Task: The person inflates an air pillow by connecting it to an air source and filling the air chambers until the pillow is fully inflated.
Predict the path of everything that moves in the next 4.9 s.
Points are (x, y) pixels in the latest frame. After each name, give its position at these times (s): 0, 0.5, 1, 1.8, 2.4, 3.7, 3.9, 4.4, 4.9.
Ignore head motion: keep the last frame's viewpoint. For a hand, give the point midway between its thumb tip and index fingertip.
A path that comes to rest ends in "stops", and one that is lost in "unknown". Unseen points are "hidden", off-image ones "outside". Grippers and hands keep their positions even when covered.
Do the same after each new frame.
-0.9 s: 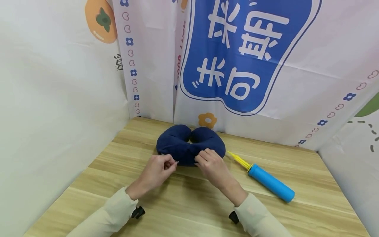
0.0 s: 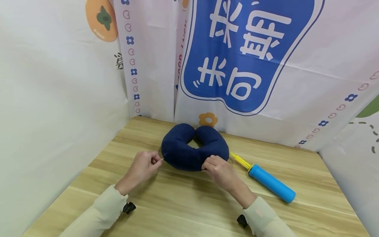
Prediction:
navy blue U-shaped neck pillow: (195, 148) (196, 150) (196, 151) (191, 152) (190, 154) (187, 156) (187, 156) (191, 157) (191, 156)
left hand: (156, 162) (155, 162) (159, 142) (157, 154) (152, 136) (155, 144) (153, 152) (152, 149) (157, 137)
right hand: (197, 170) (195, 174) (224, 163) (216, 149) (215, 164) (211, 170) (212, 162) (222, 156) (209, 179)

